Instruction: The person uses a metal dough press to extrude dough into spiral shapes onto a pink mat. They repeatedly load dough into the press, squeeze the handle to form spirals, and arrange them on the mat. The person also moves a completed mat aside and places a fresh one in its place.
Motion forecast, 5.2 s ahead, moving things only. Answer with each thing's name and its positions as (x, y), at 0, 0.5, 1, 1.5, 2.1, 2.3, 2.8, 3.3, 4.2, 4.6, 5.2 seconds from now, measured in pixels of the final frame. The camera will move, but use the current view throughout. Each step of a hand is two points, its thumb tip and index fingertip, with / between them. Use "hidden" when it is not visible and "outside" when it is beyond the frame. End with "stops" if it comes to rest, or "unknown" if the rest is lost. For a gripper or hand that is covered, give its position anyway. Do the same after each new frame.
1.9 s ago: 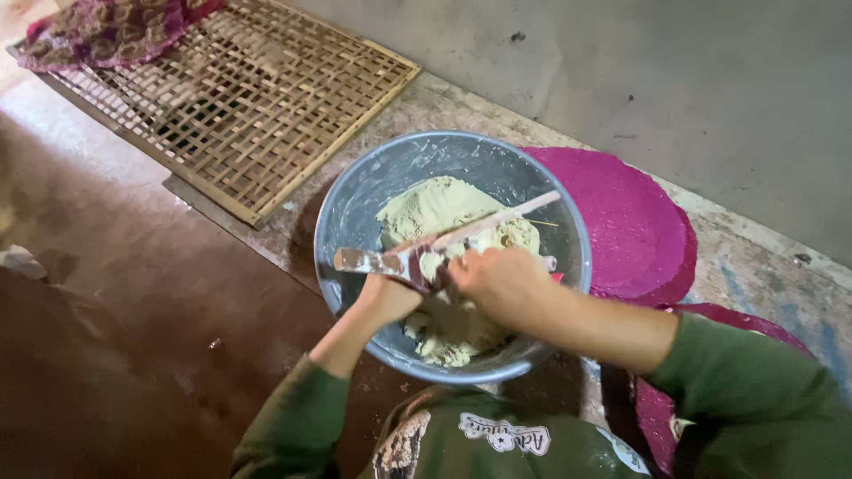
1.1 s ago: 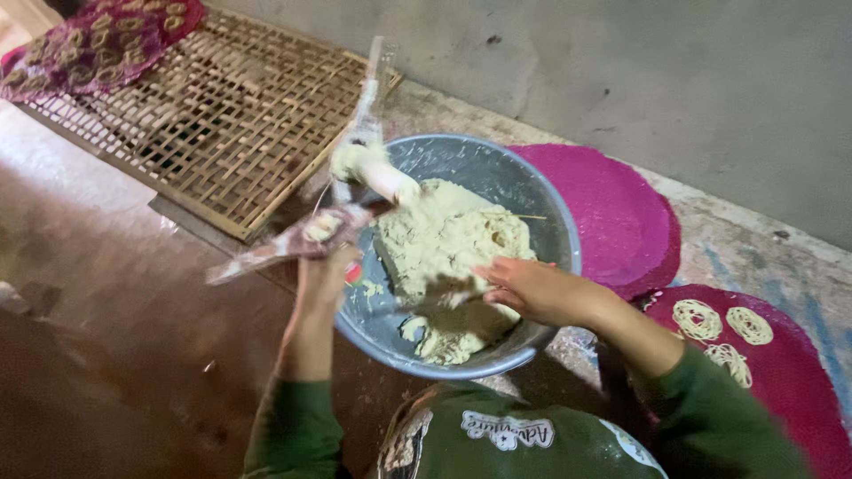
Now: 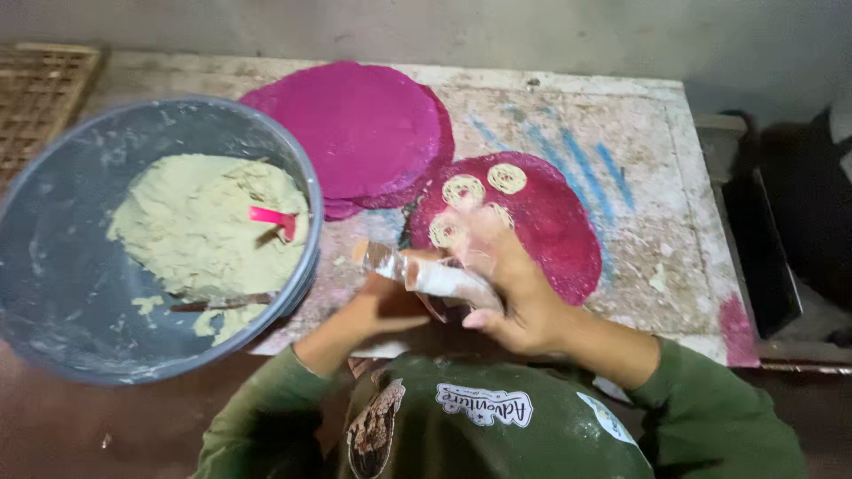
two-handled dough press: (446, 282) (595, 246) (558, 262) (494, 259) (476, 246) (494, 241) (499, 232) (558, 238) (480, 273) (467, 259) (480, 250)
pink mesh mat with dough spirals: (506, 233) (497, 240) (478, 245) (460, 242) stops
left hand: (455, 305)/(455, 269) (429, 276)/(394, 244) (393, 187)/(394, 174) (393, 165)/(416, 174) (378, 162)/(401, 173) (395, 165)/(415, 175) (447, 232)/(455, 229) (454, 299)/(473, 262) (359, 180)/(414, 170) (366, 184)/(388, 201) (380, 181)/(400, 200)
right hand: (464, 326)/(461, 244) (601, 326)/(572, 270) (594, 307)/(551, 303) (534, 274)/(539, 325) (509, 259)/(523, 301) (521, 259)/(547, 302) (531, 252)/(536, 288) (594, 283)/(541, 278) (530, 280)/(522, 334) (501, 271)/(514, 304) (514, 263)/(530, 297)

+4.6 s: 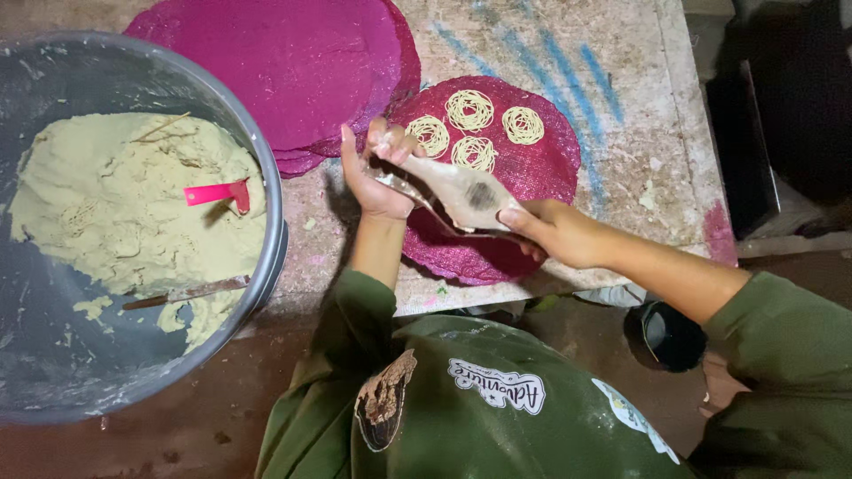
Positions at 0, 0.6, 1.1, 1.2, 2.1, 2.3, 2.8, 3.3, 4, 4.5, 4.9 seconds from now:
two-handled dough press: (471, 202) (484, 191) (472, 180) (478, 175) (506, 189) (497, 174) (516, 169) (537, 145) (291, 371) (11, 373) (4, 310)
left hand: (345, 127)/(375, 147) (360, 123)/(388, 144) (407, 171)/(437, 179) (405, 186)/(412, 180) (393, 110)/(421, 137) (381, 89)/(411, 118) (414, 104)/(458, 112) (448, 171)/(447, 155) (341, 352)/(337, 331) (31, 369)/(21, 336) (90, 357)/(74, 329)
right hand: (510, 211)/(520, 241) (522, 202)/(538, 232) (508, 196)/(514, 216) (512, 194)/(517, 212) (539, 195)/(548, 228) (531, 184)/(535, 211) (552, 185)/(563, 214) (561, 172)/(560, 194) (377, 348)/(343, 264) (187, 326)/(185, 285) (276, 215)/(251, 196)

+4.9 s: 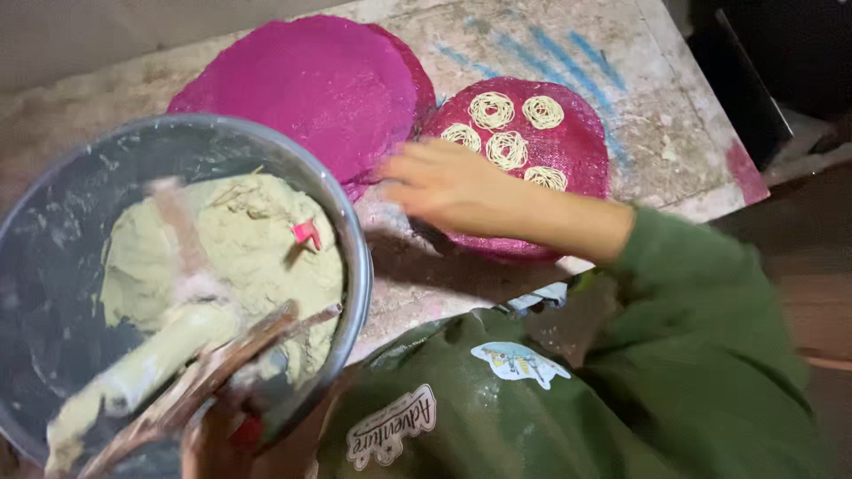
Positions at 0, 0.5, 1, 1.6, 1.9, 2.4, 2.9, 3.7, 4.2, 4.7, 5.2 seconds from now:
two-handled dough press: (186, 353) (128, 362) (139, 366) (173, 336) (161, 331) (124, 329) (129, 338) (107, 358) (110, 352) (108, 351) (183, 321)
dough-covered knife: (309, 321) (309, 321) (309, 321) hidden hidden hidden hidden hidden hidden (317, 295) (222, 249)
small dough spiral: (514, 210) (504, 212) (509, 188) (155, 303) (126, 337) (117, 348) hidden hidden hidden hidden hidden
left hand: (265, 382)/(243, 361) (216, 371)/(182, 349) (212, 379)/(164, 361) (207, 306)/(138, 293) (190, 299)/(127, 290) (154, 309)/(62, 315) (163, 312)/(60, 327) (140, 321)/(36, 341) (144, 318)/(44, 336) (144, 315)/(53, 326) (215, 302)/(130, 288)
right hand: (409, 206)/(389, 191) (513, 219)/(515, 209) (513, 191)/(514, 178) (194, 273)/(175, 275) (203, 295)/(146, 325) (206, 261)/(186, 239) (189, 307)/(120, 299) (254, 287)/(249, 281) (278, 303)/(281, 290) (354, 299)/(341, 292) (270, 224)/(241, 230)

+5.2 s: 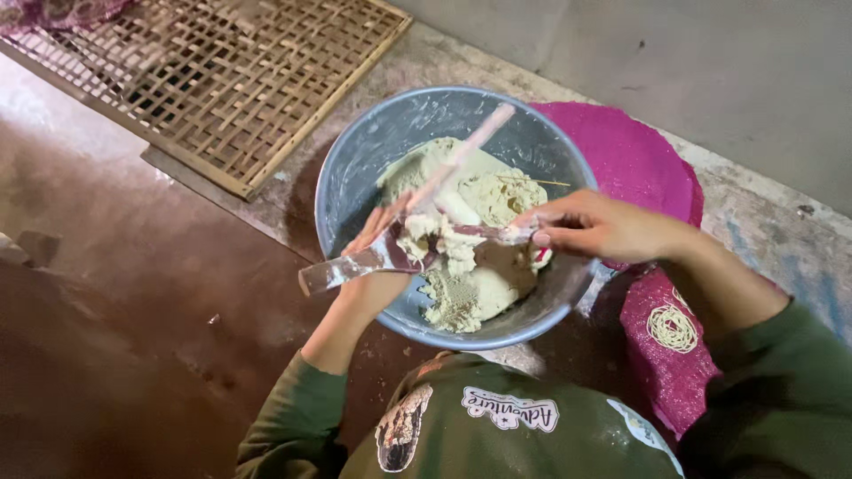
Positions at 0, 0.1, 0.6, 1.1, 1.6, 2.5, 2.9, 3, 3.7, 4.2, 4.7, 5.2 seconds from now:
two-handled dough press: (406, 243) (408, 240) (385, 224) (382, 224) (430, 237) (402, 216) (406, 200) (399, 189) (698, 364) outside (812, 453) (762, 418)
dough-covered knife: (499, 234) (490, 234) (500, 272) (507, 302) (478, 226) (429, 199) (477, 219) (461, 230) (465, 312) stops
left hand: (429, 251)/(408, 200) (436, 255)/(418, 206) (407, 227)/(383, 186) (405, 226)/(378, 185) (443, 252)/(441, 214) (419, 217)/(396, 179) (414, 208)/(400, 166) (408, 196)/(402, 160) (604, 389)/(610, 345) outside (699, 313)/(743, 323) (653, 291)/(675, 314)
right hand: (532, 246)/(504, 231) (532, 235)/(507, 222) (506, 283)/(502, 279) (526, 310)/(500, 303) (513, 233)/(520, 232) (480, 237)/(458, 204) (491, 241)/(481, 214) (484, 249)/(471, 222) outside outside outside (814, 453)/outside

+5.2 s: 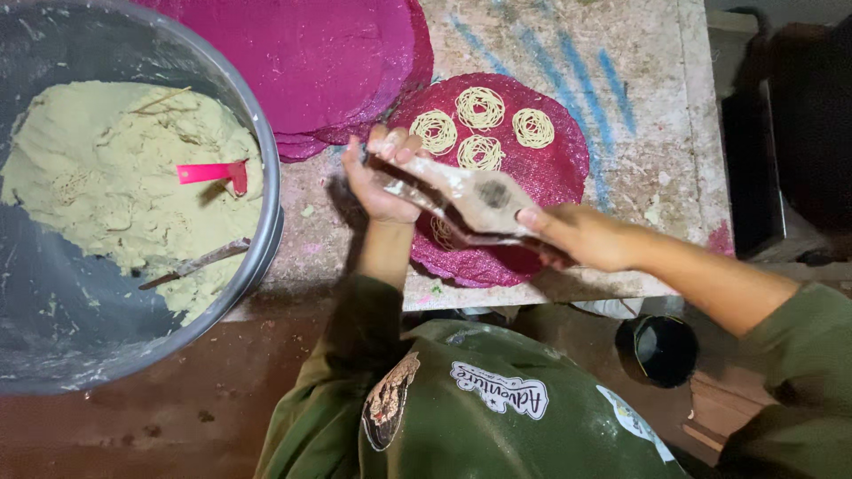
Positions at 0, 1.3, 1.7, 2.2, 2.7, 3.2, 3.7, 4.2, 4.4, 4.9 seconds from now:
two-handled dough press: (482, 206) (532, 166) (590, 175) (579, 142) (592, 131) (591, 119) (567, 223) (527, 242) (533, 225) (546, 219)
left hand: (347, 139)/(375, 151) (422, 194)/(421, 160) (475, 65)/(516, 87) (474, 59)/(499, 82) (482, 45)/(509, 68) (504, 106)/(502, 125) (435, 158)/(484, 137) (405, 182)/(435, 205) (409, 163)/(437, 187) (426, 147)/(452, 171)
right hand: (525, 213)/(542, 255) (572, 191)/(565, 226) (630, 190)/(620, 242) (614, 157)/(609, 189) (623, 147)/(625, 185) (622, 140)/(624, 175) (604, 228)/(614, 276) (566, 248)/(563, 255) (569, 234)/(569, 222) (582, 231)/(579, 229)

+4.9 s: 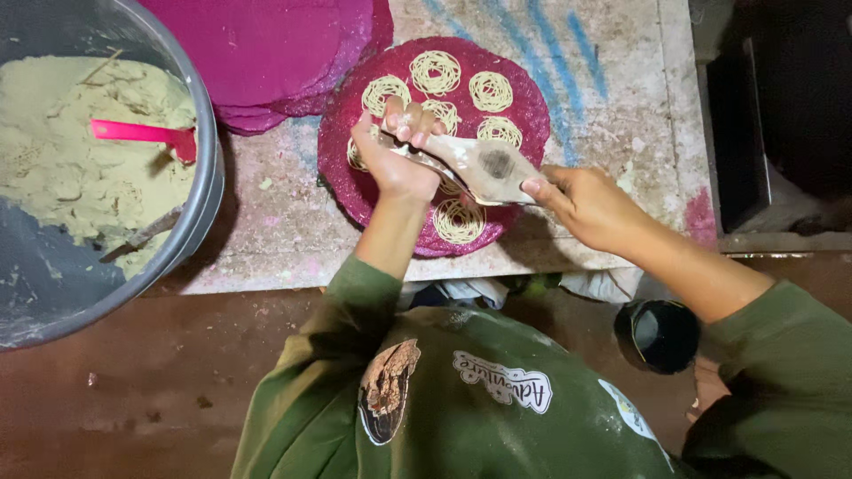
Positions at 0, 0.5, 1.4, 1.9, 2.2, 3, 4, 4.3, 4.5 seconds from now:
two-handled dough press: (486, 170) (496, 158) (593, 199) (600, 188) stops
pink mesh mat with dough spirals: (434, 146) (434, 146) (434, 146) (431, 144) (431, 141) (431, 145) outside outside outside
dark round woven tray: hidden hidden hidden hidden (424, 155) (426, 156) outside (514, 6) (533, 7)
left hand: (364, 101)/(390, 124) (413, 172)/(418, 167) (314, 188)/(298, 162) (325, 168)/(321, 154) (330, 160)/(322, 155) (313, 167)/(326, 150) outside (477, 10)/outside (505, 8)/outside
right hand: (527, 184)/(533, 187) (529, 177)/(534, 172) (592, 229)/(620, 230) (536, 143)/(533, 133) (520, 124)/(536, 127) (522, 179)/(528, 179) (656, 91)/(653, 86) (653, 158)/(650, 151) (632, 141)/(630, 134)

